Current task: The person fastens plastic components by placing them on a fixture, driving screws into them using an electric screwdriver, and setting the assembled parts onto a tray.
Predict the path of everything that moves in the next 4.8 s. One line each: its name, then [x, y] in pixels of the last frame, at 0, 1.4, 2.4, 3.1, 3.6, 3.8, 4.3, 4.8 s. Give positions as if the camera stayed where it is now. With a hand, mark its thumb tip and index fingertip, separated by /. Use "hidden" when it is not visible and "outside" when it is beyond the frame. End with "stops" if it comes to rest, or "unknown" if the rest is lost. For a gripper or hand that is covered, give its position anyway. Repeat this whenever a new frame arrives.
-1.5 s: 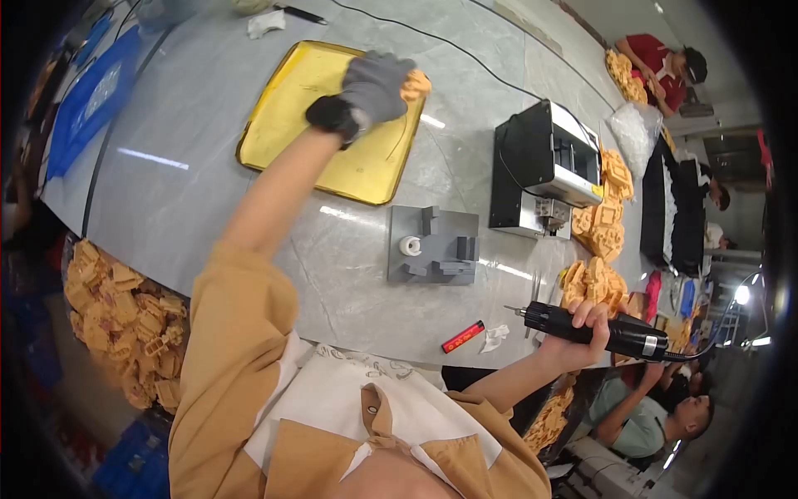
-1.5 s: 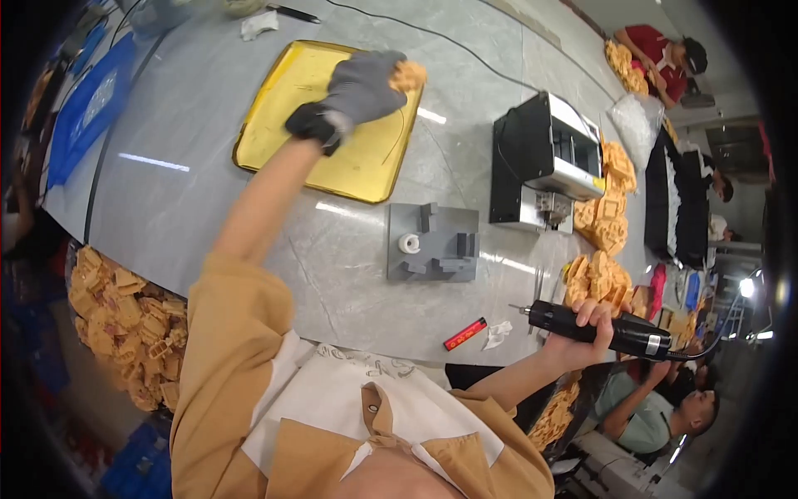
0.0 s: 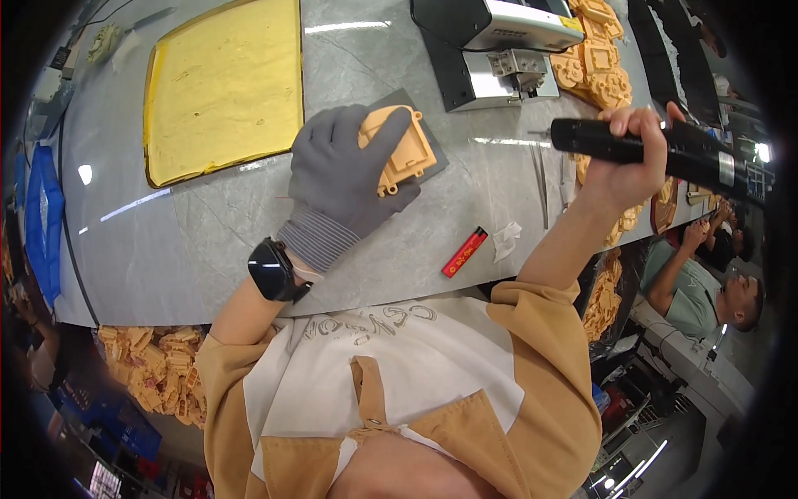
orange plastic housing: [397, 148] [385, 158] [376, 162] [395, 164] [395, 166] [395, 165] [388, 167] [386, 159]
black electric screwdriver: [655, 147] [568, 209] [514, 169] [643, 97] [640, 159] [663, 133] [631, 165] [574, 201]
left hand: [401, 182]/[406, 122] [387, 204]/[360, 123] [379, 212]/[343, 126] [394, 201]/[367, 132] [397, 209]/[367, 141] [393, 213]/[363, 142] [395, 215]/[362, 146] [441, 250]/[440, 216]
right hand: [648, 120]/[666, 100] [560, 190]/[620, 115] [465, 140]/[501, 83] [608, 48]/[649, 40] [637, 118]/[671, 97] [651, 86]/[691, 86] [645, 132]/[675, 101] [666, 183]/[664, 126]

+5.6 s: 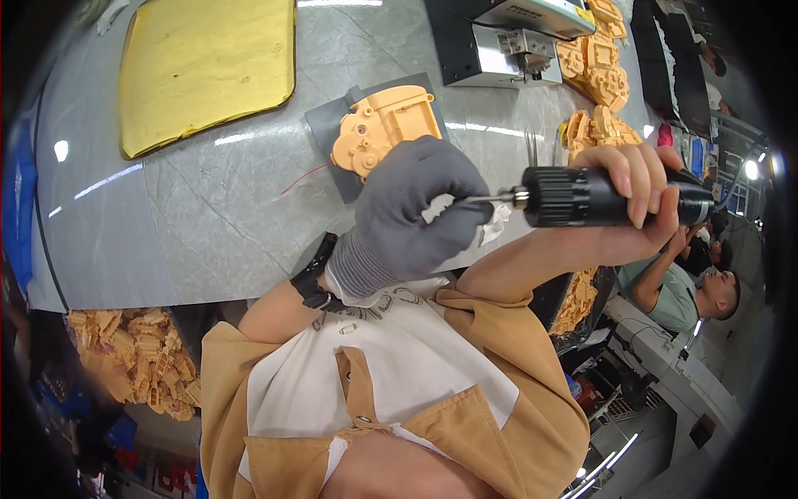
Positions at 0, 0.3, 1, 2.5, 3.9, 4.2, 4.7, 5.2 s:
black electric screwdriver: [611, 197] [654, 193] [631, 104] [632, 80] [451, 214] [497, 225] [639, 103] [522, 88]
left hand: [472, 213]/[475, 204] [624, 60]/[613, 21] [556, 116]/[561, 80] [387, 177]/[363, 73] [376, 181]/[379, 106] [374, 187]/[371, 113] [371, 175]/[358, 99] [380, 175]/[359, 97]
right hand: [677, 202]/[686, 167] [688, 195]/[701, 185] [685, 103]/[679, 109] [605, 36]/[638, 34] [385, 190]/[472, 126] [455, 215]/[538, 146] [611, 57]/[653, 55] [443, 35]/outside

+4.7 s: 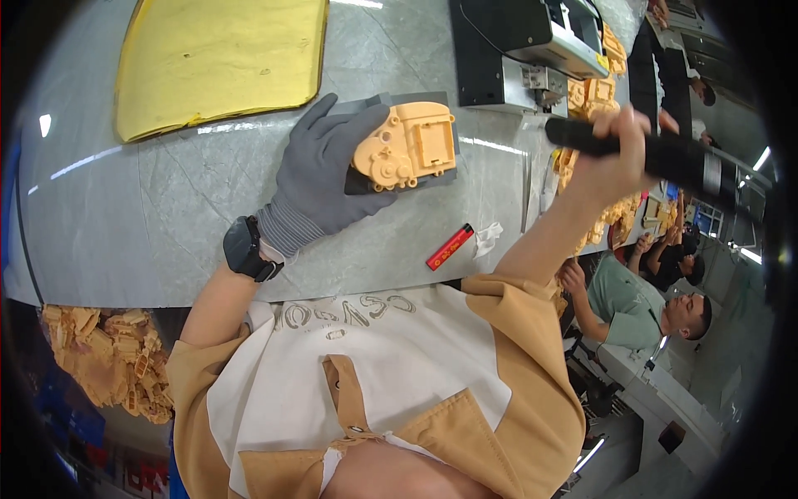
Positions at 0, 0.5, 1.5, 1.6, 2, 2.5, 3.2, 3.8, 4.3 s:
orange plastic housing: [405, 145] [408, 150] [405, 148] [411, 129] [395, 137] [289, 297] [400, 284] [386, 281] [385, 284]
black electric screwdriver: [642, 153] [583, 157] [618, 179] [642, 229] [601, 210] [553, 162] [542, 255] [497, 400] [502, 397]
left hand: [385, 187]/[388, 111] [393, 188]/[389, 109] [400, 165]/[370, 100] [399, 157]/[377, 83] [372, 165]/[369, 78] [277, 282]/[216, 303] [403, 292]/[377, 229] [390, 285]/[356, 221] [387, 286]/[347, 225]
right hand: [627, 112]/[662, 113] [532, 95]/[617, 33] [542, 128]/[622, 108] [640, 212]/[678, 181] [600, 185]/[625, 169] [575, 146]/[574, 133] unknown

